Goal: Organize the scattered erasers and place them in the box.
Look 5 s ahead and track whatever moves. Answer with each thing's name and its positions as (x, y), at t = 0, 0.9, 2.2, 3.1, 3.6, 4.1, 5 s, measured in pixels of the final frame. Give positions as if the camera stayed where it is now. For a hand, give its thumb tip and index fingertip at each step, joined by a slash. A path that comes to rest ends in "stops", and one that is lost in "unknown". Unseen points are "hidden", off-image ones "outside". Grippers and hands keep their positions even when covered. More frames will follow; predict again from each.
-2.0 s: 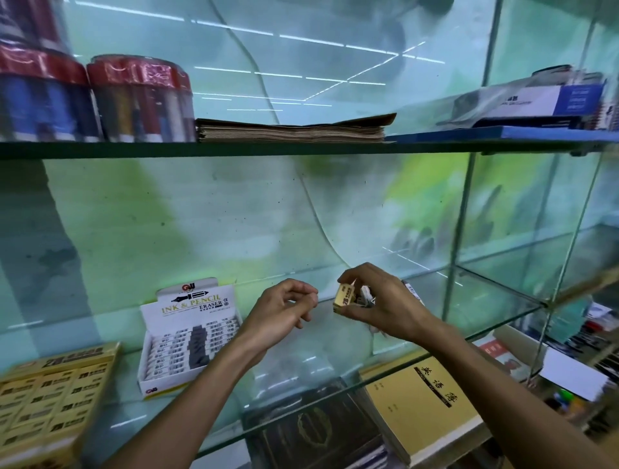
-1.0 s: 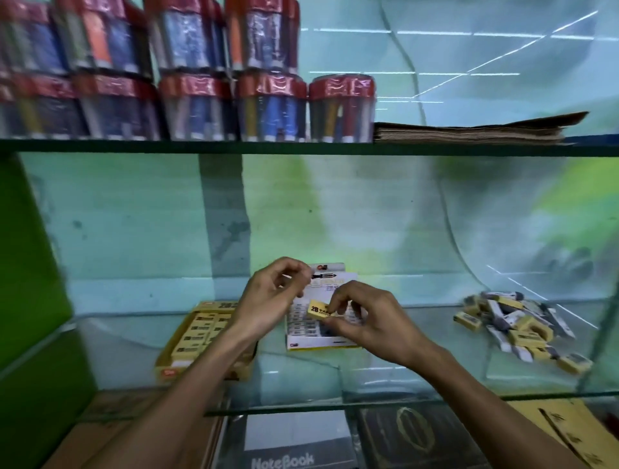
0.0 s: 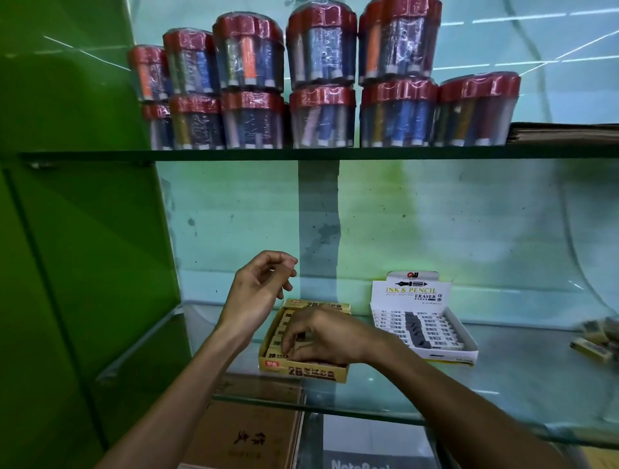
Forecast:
yellow 2B eraser: hidden hidden (509, 306) (366, 326) (307, 356) stops
left hand: (289, 261)/(295, 261) (474, 285)/(478, 282) (494, 294)/(498, 300) (348, 252)/(355, 256) (291, 250)/(301, 254) (311, 253)/(318, 257) (588, 325)/(595, 326)
right hand: (290, 356)/(284, 347) (533, 331)/(528, 329) (540, 312)/(542, 297) (377, 333)/(374, 323) (314, 359)/(306, 351) (333, 347)/(325, 340) outside

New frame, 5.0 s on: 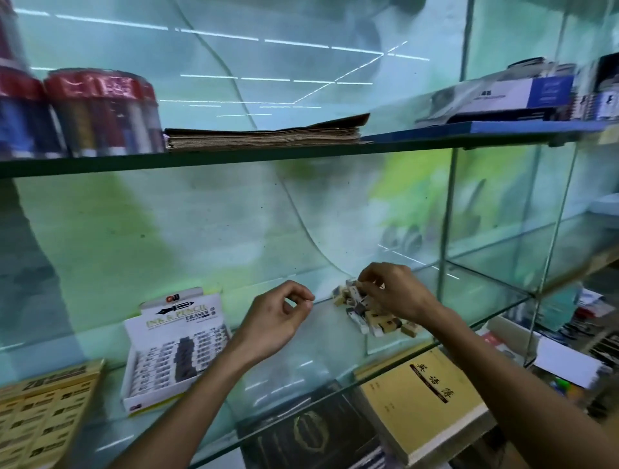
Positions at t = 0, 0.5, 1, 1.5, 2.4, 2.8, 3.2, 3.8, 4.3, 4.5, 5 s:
yellow 2B eraser: hidden (363, 283) (341, 272) (282, 281) (187, 313) (104, 362) outside outside outside stops
left hand: (310, 300)/(313, 300) (343, 297)/(342, 295) (326, 274)/(325, 270) (268, 279)/(268, 279) (179, 322)/(181, 302) (62, 333)/(67, 304) outside outside (66, 307)/(77, 297) (152, 292)/(161, 284) (299, 300)/(305, 299)
right hand: (365, 282)/(361, 282) (371, 283)/(364, 279) (352, 269)/(349, 266) (287, 285)/(289, 288) (198, 324)/(200, 312) (120, 366)/(114, 357) (29, 464)/(20, 459) (26, 465)/(24, 467) (155, 376)/(155, 379) (228, 338)/(227, 336) (346, 283)/(355, 278)

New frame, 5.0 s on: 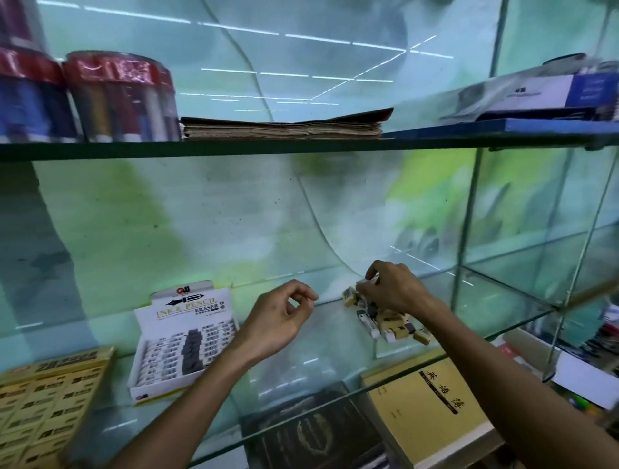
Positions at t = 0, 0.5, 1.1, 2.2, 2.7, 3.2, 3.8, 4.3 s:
white and grey eraser: hidden (354, 263) (265, 281) (204, 363) (217, 358) hidden hidden hidden
yellow 2B eraser: hidden hidden hidden (331, 300) (331, 300) (339, 300) (347, 300) (334, 274)
left hand: (311, 299)/(317, 299) (312, 308)/(317, 304) (256, 289)/(253, 278) (130, 288)/(145, 290) (156, 287)/(169, 291) (292, 294)/(298, 293) (319, 286)/(322, 284) (303, 283)/(303, 274)
right hand: (360, 284)/(369, 279) (349, 269)/(344, 266) (286, 290)/(284, 278) (217, 355)/(209, 358) (223, 343)/(223, 341) (350, 295)/(351, 294) (348, 295)/(339, 290) (347, 272)/(340, 274)

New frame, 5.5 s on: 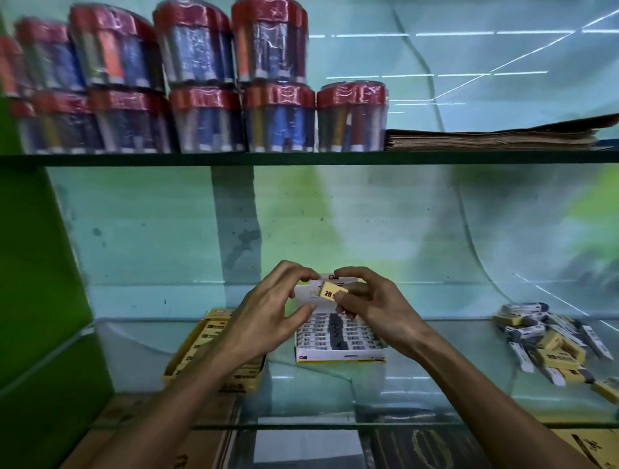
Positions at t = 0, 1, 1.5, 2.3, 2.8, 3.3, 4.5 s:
yellow 2B eraser: (333, 291) (211, 324) stops
white and grey eraser: hidden hidden hidden (524, 308) (473, 299) (395, 294) (321, 310)
left hand: (315, 305)/(320, 276) (210, 327)/(216, 314) (287, 305)/(292, 301) (465, 322)/(472, 321) (436, 312)/(438, 303) (393, 301)/(396, 289) (319, 305)/(319, 299)
right hand: (337, 294)/(334, 275) (289, 311)/(287, 311) (351, 312)/(345, 315) (544, 310)/(540, 295) (489, 302)/(490, 296) (423, 305)/(418, 288) (405, 320)/(400, 318)

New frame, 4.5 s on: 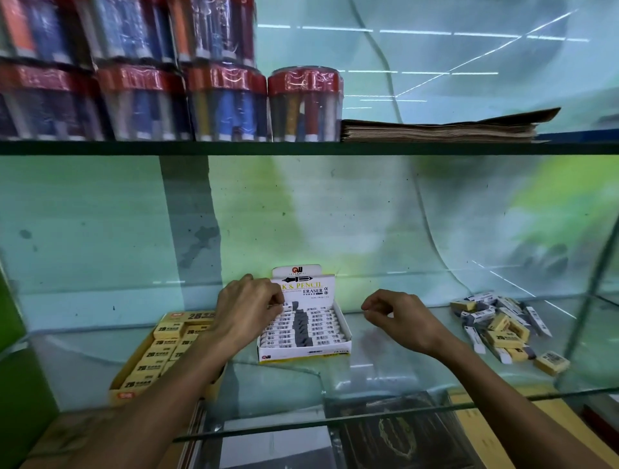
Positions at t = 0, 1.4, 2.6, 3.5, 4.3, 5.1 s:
white and grey eraser: hidden (454, 287) (310, 304) hidden (315, 305) (315, 305)
yellow 2B eraser: hidden hidden (464, 305) (464, 305) (469, 306) (364, 286)
left hand: (283, 301)/(283, 295) (409, 301)/(413, 304) (267, 277)/(268, 284) (339, 300)/(343, 303) (432, 309)/(436, 309) (352, 287)/(352, 283)
right hand: (368, 312)/(364, 310) (453, 282)/(456, 288) (311, 297)/(311, 294) (391, 300)/(391, 302) (471, 311)/(469, 293) (374, 292)/(381, 274)

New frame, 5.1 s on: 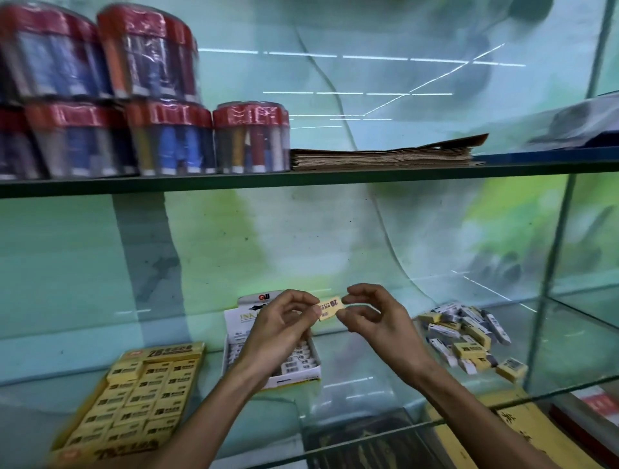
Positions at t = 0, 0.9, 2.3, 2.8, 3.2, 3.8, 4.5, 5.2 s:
yellow 2B eraser: (330, 308) (284, 326) hidden (154, 367) stops
yellow 2B eraser: (429, 317) (429, 317) (429, 317) (431, 317) (432, 318) (376, 318) (267, 339) (171, 366)
left hand: (318, 310)/(318, 306) (281, 334)/(284, 314) (224, 339)/(226, 333) (366, 334)/(368, 328) (388, 336)/(389, 332) (361, 314)/(361, 311) (241, 323)/(245, 325) (122, 335)/(130, 334)
right hand: (340, 314)/(346, 294) (285, 326)/(289, 302) (302, 330)/(300, 335) (414, 321)/(415, 314) (426, 320)/(444, 319) (383, 328)/(377, 308) (283, 350)/(279, 340) (188, 358)/(186, 356)

